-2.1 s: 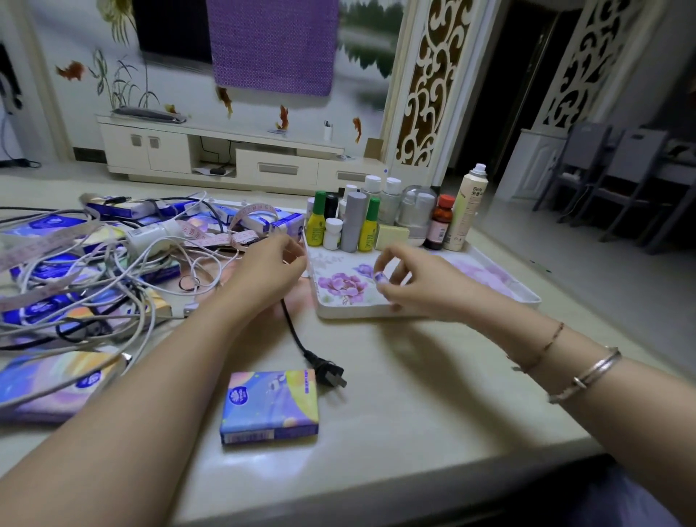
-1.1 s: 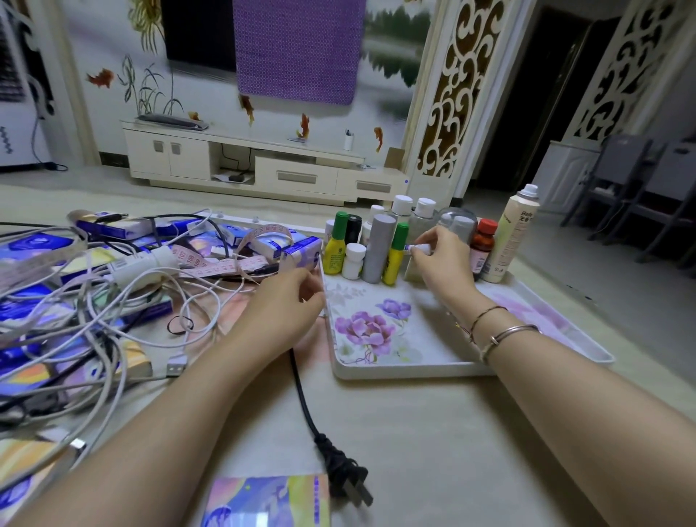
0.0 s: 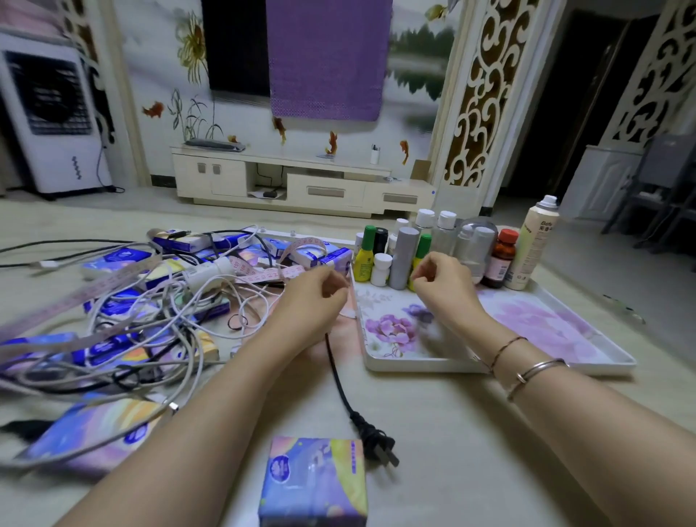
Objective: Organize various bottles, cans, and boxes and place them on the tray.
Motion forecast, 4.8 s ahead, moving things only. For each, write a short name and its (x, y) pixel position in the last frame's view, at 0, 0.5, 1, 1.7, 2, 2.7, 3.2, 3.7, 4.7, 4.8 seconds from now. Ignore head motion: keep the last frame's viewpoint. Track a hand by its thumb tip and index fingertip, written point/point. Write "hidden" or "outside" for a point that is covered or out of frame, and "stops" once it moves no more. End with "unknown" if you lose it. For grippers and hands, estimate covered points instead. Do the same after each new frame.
white pill bottle: (209, 273) (209, 273) (209, 273) (238, 268) (349, 265) (358, 287) (395, 254) (435, 273) (445, 275) (443, 274)
white USB cable: (239, 302) (239, 302) (239, 302) (239, 302) (349, 309) (353, 321) (356, 314) (340, 312) (332, 342) (331, 351)
left hand: (342, 288)/(348, 285) (187, 304)/(203, 306) (45, 343)/(69, 341) (177, 293)/(196, 295) (329, 286)/(331, 286) (335, 310)/(355, 304) (356, 313)/(357, 307) (337, 289)/(334, 273) (382, 239)/(367, 258) (370, 261)/(345, 246)
right hand: (427, 280)/(414, 278) (323, 297)/(306, 299) (246, 310)/(229, 309) (253, 279)/(260, 262) (360, 277)/(367, 261) (384, 309)/(377, 293) (389, 253)/(402, 255) (434, 285)/(438, 269) (444, 261)/(450, 257) (443, 262)/(452, 254)

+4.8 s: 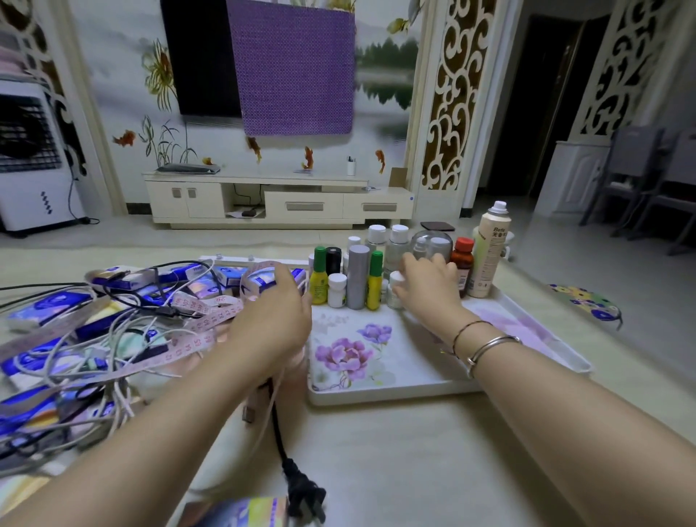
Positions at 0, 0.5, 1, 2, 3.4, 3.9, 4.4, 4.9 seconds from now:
pale yellow box: hidden (426, 291) (412, 290) (428, 288) stops
blue pastel tissue pack: (237, 514) (237, 514) (237, 514) (237, 514) (237, 514) (237, 514) outside (426, 304)
white USB cable: (276, 386) (266, 411) (255, 436) stops
left hand: (310, 286)/(287, 271) (310, 320)/(313, 301) (306, 320)/(310, 301) (281, 343)/(311, 300) (284, 337)/(312, 298) (260, 363)/(297, 339) (239, 375)/(263, 355) (323, 326)/(332, 307)
right hand: (396, 278)/(405, 268) (429, 304)/(435, 285) (420, 305)/(418, 284) (410, 311)/(409, 308) (376, 310)/(369, 310) (320, 376)/(307, 386) outside/(224, 518) (427, 305)/(438, 303)

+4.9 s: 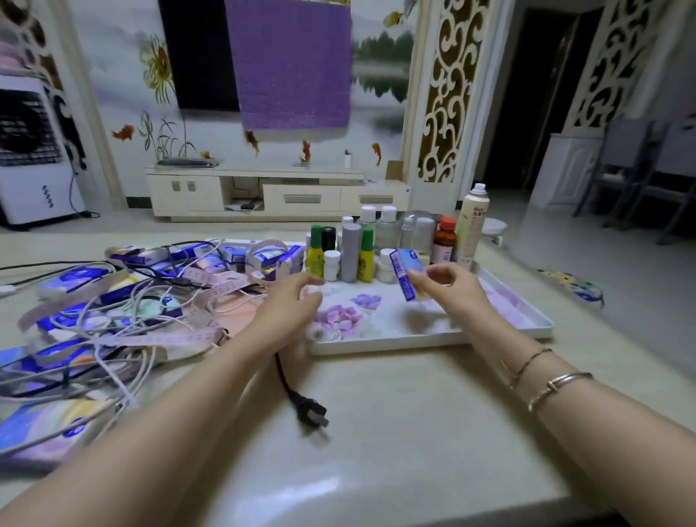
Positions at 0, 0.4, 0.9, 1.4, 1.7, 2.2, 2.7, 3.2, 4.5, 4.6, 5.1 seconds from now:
blue pastel tissue pack: (409, 273) (471, 265) (465, 258) stops
blue and lilac tissue pack: (289, 263) (289, 263) (289, 263) (289, 263) (288, 265) (294, 252) (448, 260) (473, 262) stops
blue tissue pack: (268, 259) (268, 259) (268, 259) (268, 259) (268, 259) (268, 259) (268, 259) (268, 259) (255, 255) stops
pink measuring tape: (217, 291) (217, 291) (217, 291) (217, 291) (242, 285) (229, 276) (223, 299) (223, 299) (205, 272) stops
left hand: (317, 290)/(325, 276) (304, 303)/(306, 264) (302, 302)/(306, 266) (304, 288)/(315, 268) (241, 285)/(240, 275) (247, 282)/(251, 281) (324, 273)/(320, 263) (313, 288)/(312, 273) (231, 291)/(248, 283) (226, 289)/(240, 282) (234, 271)/(225, 279)
right hand: (408, 271)/(420, 272) (460, 270)/(481, 254) (458, 264)/(482, 252) (403, 268)/(406, 251) (300, 245)/(287, 240) (280, 253)/(280, 243) (452, 256)/(451, 245) (467, 264)/(493, 254) (267, 245)/(256, 233) (257, 234)/(253, 234) (258, 268)/(262, 254)

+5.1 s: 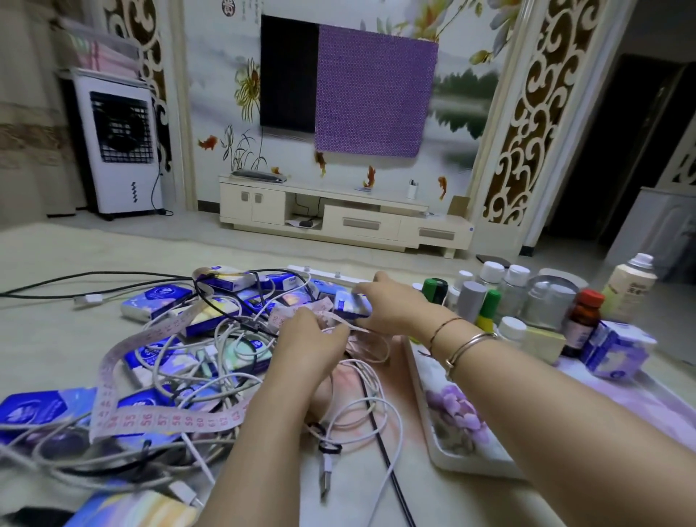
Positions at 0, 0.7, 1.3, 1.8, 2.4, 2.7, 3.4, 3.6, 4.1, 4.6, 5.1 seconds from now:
blue tissue pack: (350, 303) (615, 356) (614, 355) (614, 348) (636, 362) stops
yellow and blue tissue pack: (130, 511) (130, 511) (130, 511) (130, 511) (130, 511) (149, 509) (231, 359) (389, 356) (668, 390) (650, 376) (627, 350)
pink measuring tape: (299, 313) (308, 346) (308, 346) (308, 346) (271, 383) (329, 349) stops
left hand: (335, 321)/(321, 326) (426, 335)/(416, 335) (417, 358)/(405, 329) (430, 351)/(405, 321) (68, 488)/(70, 474) outside/(128, 495) (208, 435)/(201, 327) (405, 425)/(375, 338) (442, 382)/(434, 359) (432, 382)/(435, 360) (437, 378)/(439, 358)
right hand: (354, 316)/(357, 298) (638, 394)/(648, 370) (610, 370)/(663, 352) (619, 366)/(675, 322) (306, 416)/(294, 395) (211, 475)/(177, 496) (286, 392)/(284, 384) (438, 355)/(426, 347) (693, 394)/(678, 372) (617, 366)/(693, 351) (617, 337)/(665, 327)

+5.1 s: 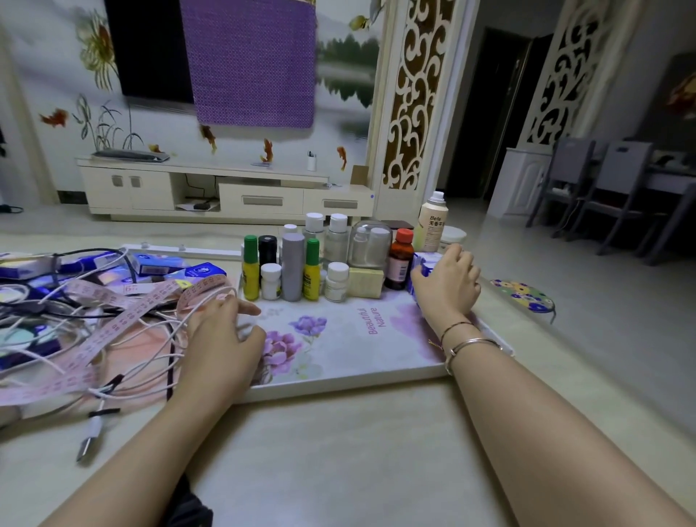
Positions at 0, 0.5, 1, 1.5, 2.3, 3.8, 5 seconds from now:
yellow and blue tissue pack: (427, 274) (435, 282) (444, 290) stops
blue tissue pack: (202, 272) (202, 272) (202, 272) (192, 254) (439, 287) (451, 298) (451, 298)
blue tissue pack: (159, 265) (159, 265) (159, 265) (159, 265) (159, 265) (159, 265) (323, 265)
left hand: (250, 326)/(256, 308) (237, 313)/(251, 308) (119, 266)/(135, 263) (187, 261)/(181, 270) (363, 304)/(360, 287) (72, 260)/(91, 252) (213, 288)/(218, 288)
right hand: (422, 265)/(454, 251) (389, 271)/(414, 251) (226, 270)/(222, 270) (268, 270)/(262, 279) (434, 284)/(456, 263) (208, 265)/(187, 262) (311, 294)/(326, 266)

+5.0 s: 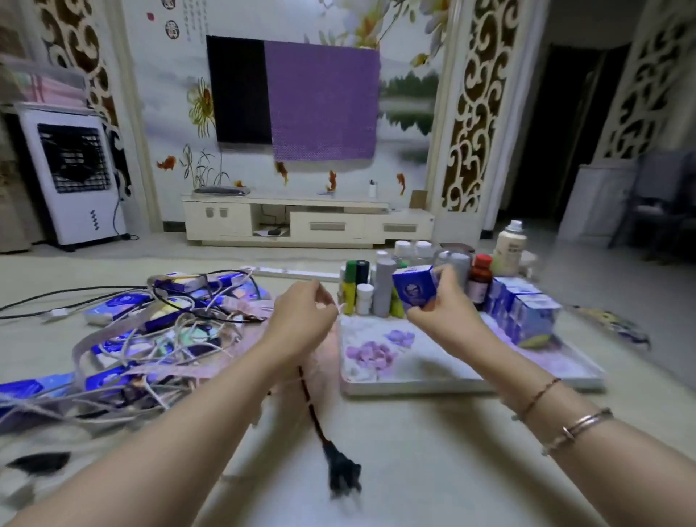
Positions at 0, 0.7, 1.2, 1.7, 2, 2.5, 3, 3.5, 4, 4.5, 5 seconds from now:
blue tissue pack: (414, 286) (543, 331) (538, 330) (542, 328) (542, 328) (542, 328) (542, 328) (542, 328) (542, 328) (542, 328) hidden
blue tissue pack: (33, 393) (33, 393) (33, 393) (33, 393) (29, 395) (23, 398) (119, 303) (453, 317) (540, 324) (556, 337) (532, 325)
left hand: (330, 302)/(332, 302) (367, 345)/(370, 335) (367, 345)/(371, 337) (284, 304)/(290, 286) (126, 317)/(148, 308) (5, 405)/(19, 380) (111, 312)/(113, 299) (430, 323)/(425, 292) (527, 321)/(521, 295) (376, 347)/(377, 333) (363, 338)/(375, 325)
right hand: (409, 310)/(421, 286) (535, 336)/(573, 307) (527, 329)/(569, 306) (380, 322)/(382, 301) (274, 315)/(269, 306) (157, 334)/(151, 333) (177, 319)/(188, 295) (461, 315)/(463, 306) (523, 338)/(540, 303) (539, 338)/(579, 324) (510, 325)/(540, 291)

